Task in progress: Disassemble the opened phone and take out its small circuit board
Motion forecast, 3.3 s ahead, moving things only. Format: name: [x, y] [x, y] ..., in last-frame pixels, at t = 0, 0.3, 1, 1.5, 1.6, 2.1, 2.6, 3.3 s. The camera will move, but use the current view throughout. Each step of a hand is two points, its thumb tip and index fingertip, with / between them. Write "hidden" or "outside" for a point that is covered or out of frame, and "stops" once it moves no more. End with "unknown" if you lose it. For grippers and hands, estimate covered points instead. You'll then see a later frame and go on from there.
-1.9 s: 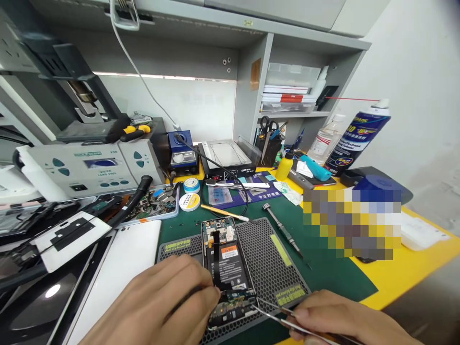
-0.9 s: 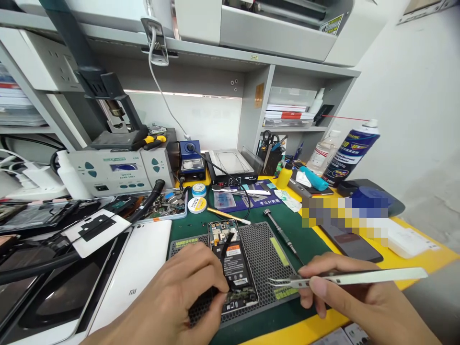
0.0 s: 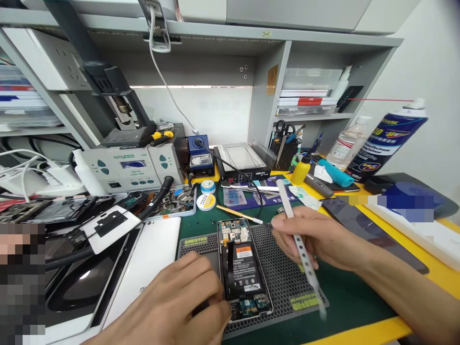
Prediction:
metal tweezers: [300, 245] [286, 244] [268, 253] [269, 242] [269, 246] [260, 202] [254, 246] [274, 215]
small circuit board with flex cable: [248, 307] [250, 299] [242, 277] [243, 266] [243, 268] [232, 227] [225, 245] [217, 229]
left hand: [219, 314]/[231, 326] [222, 288]/[237, 304] [251, 314]/[254, 283] [251, 318]/[242, 288] [251, 317]/[240, 292] [213, 248]/[214, 243] [205, 228]/[217, 237] [208, 225]/[212, 243]
right hand: [268, 223]/[299, 253] [269, 278]/[272, 281] [250, 264]/[274, 284] [250, 256]/[261, 271] [249, 260]/[260, 274] [239, 220]/[257, 221] [247, 226]/[230, 223] [240, 226]/[238, 219]

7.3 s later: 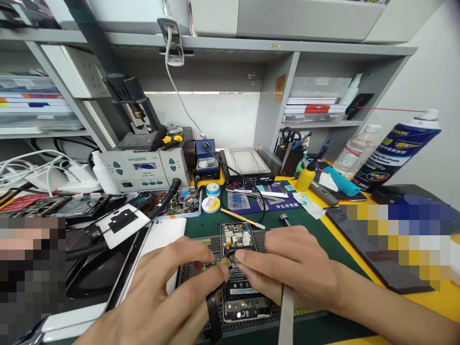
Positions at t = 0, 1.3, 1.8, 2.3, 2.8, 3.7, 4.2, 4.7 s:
metal tweezers: [287, 305] [264, 234] [266, 235] [270, 237] [266, 231] [269, 234] [269, 235] [270, 242]
small circuit board with flex cable: [229, 262] [223, 253] [224, 253] [227, 247] [228, 244] [223, 244] [224, 248] [225, 250]
left hand: [198, 278]/[218, 269] [228, 250]/[225, 268] [237, 256]/[230, 265] [214, 235]/[211, 258] [210, 237]/[207, 251] [223, 241]/[214, 259] [226, 248]/[212, 267] [229, 251]/[216, 266]
right hand: [250, 262]/[239, 259] [238, 257]/[252, 257] [241, 258]/[256, 257] [239, 249]/[257, 252] [242, 245]/[263, 246] [238, 244]/[255, 249] [239, 249]/[250, 253] [233, 261]/[241, 268]

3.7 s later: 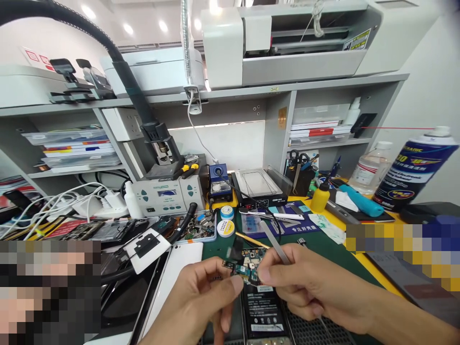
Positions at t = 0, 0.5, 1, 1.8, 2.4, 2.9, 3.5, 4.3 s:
metal tweezers: [286, 262] [286, 262] [288, 270] [286, 266] [288, 266] [287, 266] [293, 286] [291, 281]
small circuit board with flex cable: [241, 271] [243, 276] [244, 278] [244, 280] [246, 275] [247, 275] [253, 277] [248, 266]
left hand: [241, 268]/[234, 288] [245, 275]/[233, 296] [248, 279]/[235, 295] [254, 287]/[245, 302] [241, 274]/[233, 297] [240, 269]/[239, 270] [240, 280]/[248, 281] [238, 270]/[241, 280]
right hand: [256, 271]/[274, 277] [257, 277]/[269, 282] [253, 290]/[260, 299] [255, 280]/[275, 287] [255, 274]/[274, 284] [259, 275]/[276, 278] [266, 275]/[277, 294] [263, 260]/[266, 287]

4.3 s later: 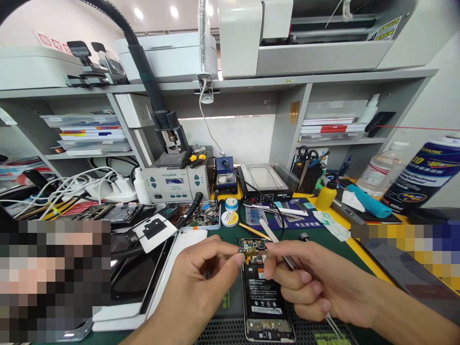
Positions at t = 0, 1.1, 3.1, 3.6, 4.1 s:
metal tweezers: [295, 268] [290, 260] [277, 227] [282, 241] [280, 246]
small circuit board with flex cable: [253, 252] [254, 273] hidden hidden [252, 265]
left hand: [244, 255]/[246, 265] [242, 246]/[233, 270] unknown
right hand: [267, 248]/[270, 272] [266, 281]/[278, 273] [267, 234]/[280, 257] [265, 260]/[269, 267] [263, 269]/[277, 270]

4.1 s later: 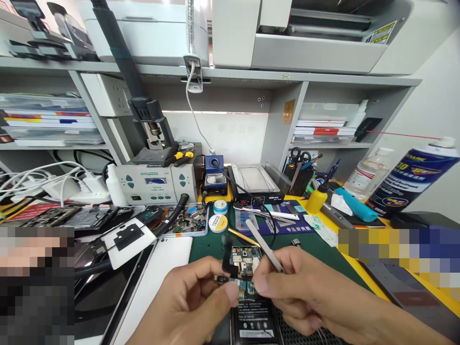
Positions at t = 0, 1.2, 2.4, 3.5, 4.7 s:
metal tweezers: [274, 261] [273, 270] [282, 266] [281, 264] [273, 269]
small circuit board with flex cable: [242, 286] [244, 278] [242, 273] [241, 274] [238, 291]
right hand: [255, 291]/[270, 290] [256, 278]/[286, 282] [249, 282]/[253, 298] [248, 284]/[262, 293] [254, 295]/[263, 296]

